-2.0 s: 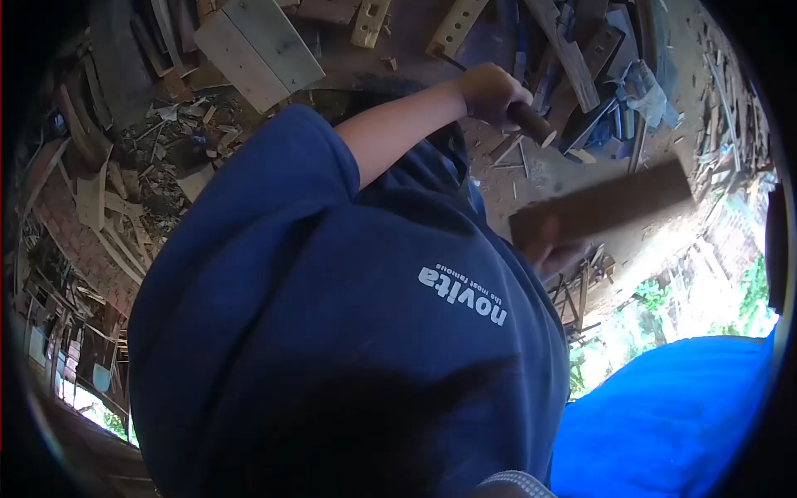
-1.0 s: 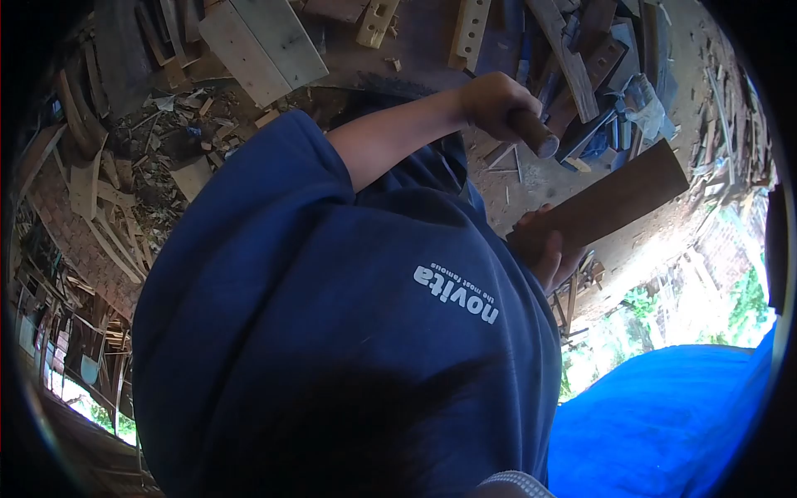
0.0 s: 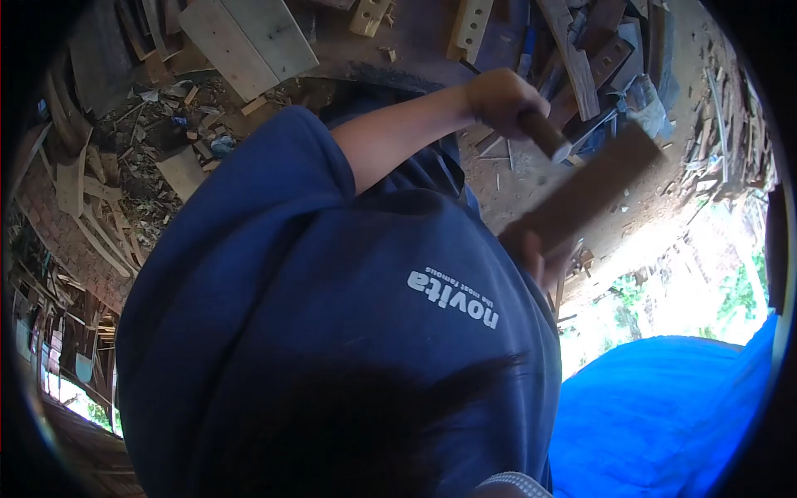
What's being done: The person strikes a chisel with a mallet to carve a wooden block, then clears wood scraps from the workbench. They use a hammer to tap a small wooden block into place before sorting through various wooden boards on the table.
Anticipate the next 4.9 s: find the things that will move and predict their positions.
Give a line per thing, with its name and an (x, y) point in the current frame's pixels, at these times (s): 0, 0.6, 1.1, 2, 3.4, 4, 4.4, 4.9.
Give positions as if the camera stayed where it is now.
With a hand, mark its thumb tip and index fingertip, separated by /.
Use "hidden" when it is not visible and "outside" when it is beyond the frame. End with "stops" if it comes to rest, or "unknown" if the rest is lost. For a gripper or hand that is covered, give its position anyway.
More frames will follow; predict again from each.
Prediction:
wooden-handled chisel: (526, 118) (542, 106) (546, 101) (530, 101) (504, 116) (502, 115) (505, 120) (508, 114)
long brown wooden block mallet: (583, 194) (570, 178) (591, 187) (573, 190) (603, 301) (530, 176) (579, 218) (538, 181)
left hand: (530, 136)/(536, 123) (551, 123)/(551, 108) (549, 118)/(551, 103) (530, 115)/(532, 101) (502, 130)/(512, 122) (499, 126)/(501, 115) (500, 133)/(509, 123) (510, 127)/(515, 116)
right hand: (532, 223)/(550, 209) (541, 210)/(556, 194) (566, 218)/(569, 201) (549, 228)/(560, 207) (556, 289)/(585, 253) (494, 212)/(513, 197) (540, 231)/(554, 217) (501, 217)/(522, 206)

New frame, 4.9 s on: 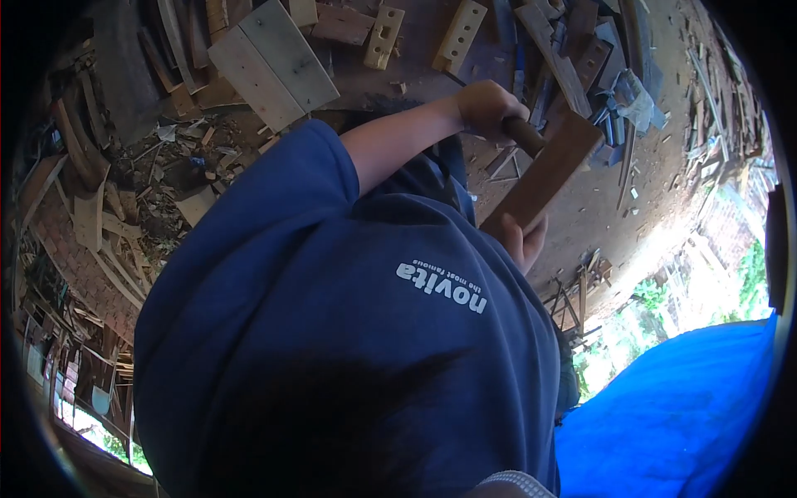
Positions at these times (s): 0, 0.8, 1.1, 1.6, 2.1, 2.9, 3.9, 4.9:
wooden-handled chisel: (511, 124) (513, 119) (518, 118) (520, 102) (526, 96) (525, 94) (511, 92) (482, 66)
long brown wooden block mallet: (544, 178) (536, 173) (579, 222) (551, 170) (615, 201) (567, 142) (595, 169) (549, 168)
light wooden block with four holes: (460, 36) (460, 36) (460, 36) (460, 36) (460, 36) (460, 36) (460, 36) (497, 87)
left hand: (514, 136)/(516, 125) (518, 130)/(517, 117) (521, 130)/(520, 116) (525, 116)/(524, 102) (528, 109)/(528, 96) (527, 103)/(526, 91) (520, 107)/(517, 93) (483, 84)/(491, 62)
right hand: (517, 214)/(534, 203) (497, 217)/(509, 202) (525, 221)/(534, 211) (528, 197)/(536, 188) (576, 209)/(585, 199) (555, 168)/(561, 158) (567, 189)/(578, 177) (521, 196)/(530, 190)

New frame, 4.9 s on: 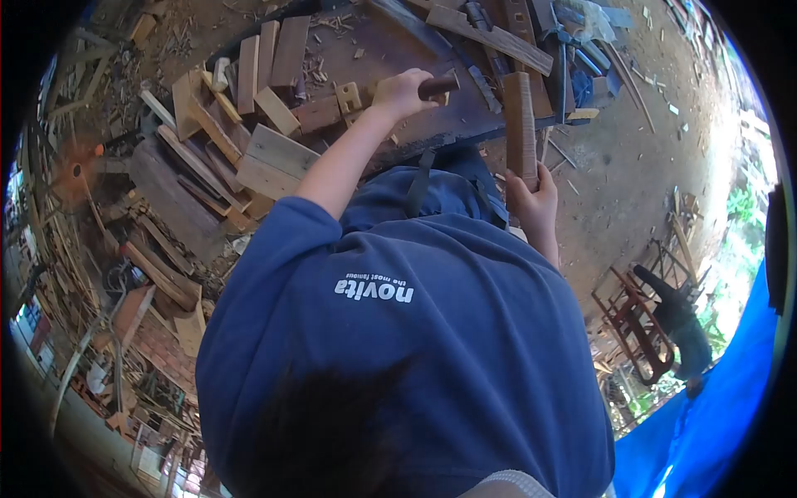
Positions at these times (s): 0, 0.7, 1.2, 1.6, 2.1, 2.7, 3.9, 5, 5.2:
wooden-handled chisel: (426, 88) (390, 88) (359, 96) (325, 97) (290, 68) (338, 53) (351, 48) stops
long brown wooden block mallet: (521, 134) (466, 128) (437, 126) (440, 120) (464, 117) (472, 110) (482, 104) (486, 99) (486, 98)
light wooden block with four holes: (440, 98) (416, 91) (390, 92) stops
left hand: (436, 102)/(430, 80) (412, 104)/(404, 79) (380, 109)/(372, 85) (350, 94)/(341, 91) (310, 38)/(293, 45) (369, 35)/(352, 35) (379, 33)/(367, 33) stops
right hand: (507, 174)/(521, 164) (467, 172)/(479, 151) (450, 170)/(467, 139) (450, 167)/(466, 136) (468, 162)/(477, 138) (478, 154)/(484, 130) (491, 146)/(495, 123) stops

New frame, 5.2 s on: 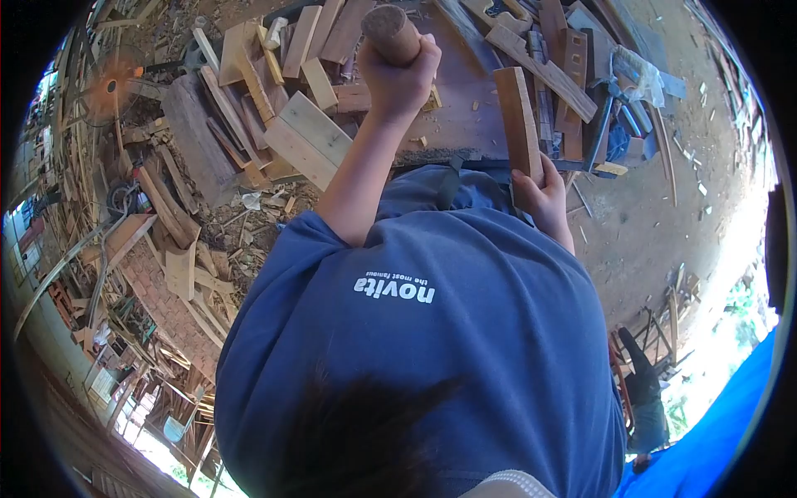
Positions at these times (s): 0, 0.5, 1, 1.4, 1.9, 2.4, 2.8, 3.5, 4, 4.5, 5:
wooden-handled chisel: (400, 50) (413, 42) (442, 44) (418, 42) (410, 45) (411, 43) (402, 35) (408, 45) (416, 49) (394, 20) (401, 64)
long brown wooden block mallet: (519, 128) (524, 117) (496, 8) (564, 33) (397, 53) outside (553, 420) (505, 249) outside (544, 109) (479, 114)
left hand: (431, 41)/(419, 39) (435, 35)/(427, 38) (468, 41)/(458, 35) (444, 41)/(436, 38) (437, 39)/(422, 31) (441, 41)/(426, 35) (430, 32)/(415, 26) (439, 40)/(418, 31) (455, 42)/(433, 27) (415, 9)/(403, 6) outside
right hand: (516, 173)/(527, 152) (519, 169)/(533, 141) (546, 132)/(564, 53) (551, 128)/(572, 26) (507, 104)/(542, 22) (540, 87)/outside (556, 85)/(505, 45) (466, 161)/(503, 123) (557, 251)/(541, 153) (526, 125)/(545, 88) (484, 146)/(510, 128)

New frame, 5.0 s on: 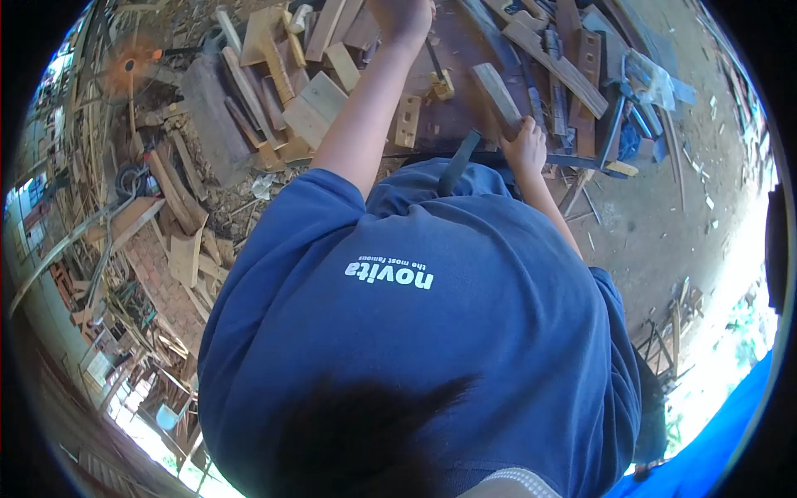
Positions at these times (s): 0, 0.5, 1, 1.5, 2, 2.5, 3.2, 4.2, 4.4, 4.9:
wooden-handled chisel: (427, 42) (389, 31) (401, 27) (338, 87) (331, 113) (366, 85) (328, 123) (405, 83) (432, 80) (451, 80)
long brown wooden block mallet: (498, 101) (462, 101) (462, 101) (462, 101) (462, 101) (462, 101) (462, 101) (479, 102) (480, 101) (495, 103)
light wooden block with four holes: (442, 86) (428, 87) (427, 128) (441, 122) (449, 72) (450, 72) (440, 79) (472, 100) stops
left hand: outside outside (421, 19)/(416, 26) (360, 75)/(349, 78) (349, 99)/(342, 105) (383, 78)/(378, 83) (343, 111)/(339, 118) (425, 77)/(424, 77) (451, 76)/(448, 70) (473, 76)/(466, 69)
right hand: (501, 135)/(526, 119) (434, 97)/(437, 67) (443, 121)/(437, 83) (431, 127)/(467, 102) (460, 80)/(475, 67) (457, 111)/(471, 98) (431, 112)/(452, 106) (498, 142)/(516, 135) (492, 141)/(511, 128) (491, 145)/(518, 129)

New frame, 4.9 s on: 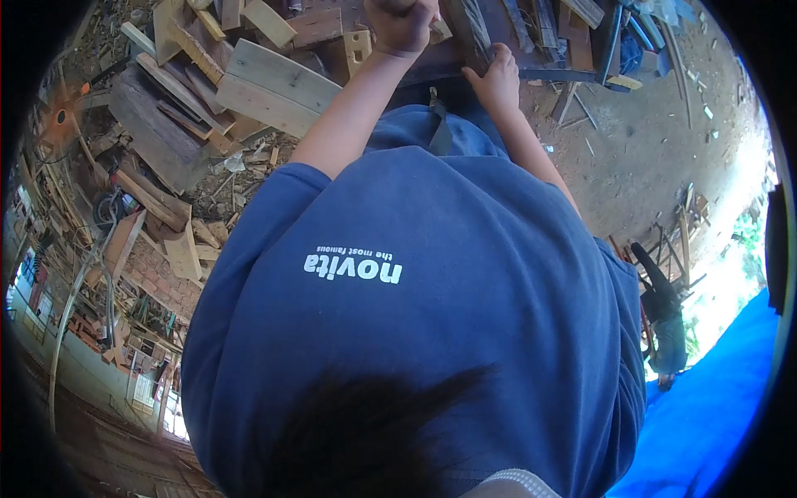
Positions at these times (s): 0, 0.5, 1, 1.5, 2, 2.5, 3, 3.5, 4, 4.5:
wooden-handled chisel: (398, 5) (411, 2) (419, 1) (452, 2) (451, 3) (451, 2) (453, 10) (461, 5) (487, 23) (490, 53)
long brown wooden block mallet: (467, 25) (476, 22) (483, 24) (501, 33) (505, 31) (508, 28) (513, 26) (535, 34) (518, 53) (719, 223)
left hand: outside outside (451, 1)/outside (479, 9)/(473, 0) (475, 7)/(471, 1) (475, 7)/(470, 2) (478, 19)/(477, 13) (479, 15)/(478, 9) (507, 43)/(507, 16) (507, 74)/(506, 49)
right hand: (468, 69)/(498, 46) (461, 62)/(474, 36) (447, 42)/(452, 30) (447, 41)/(458, 30) (447, 40)/(459, 32) (447, 40)/(460, 31) (469, 53)/(492, 26) (498, 72)/(512, 51) (530, 113)/(553, 73) (658, 197)/(693, 131)

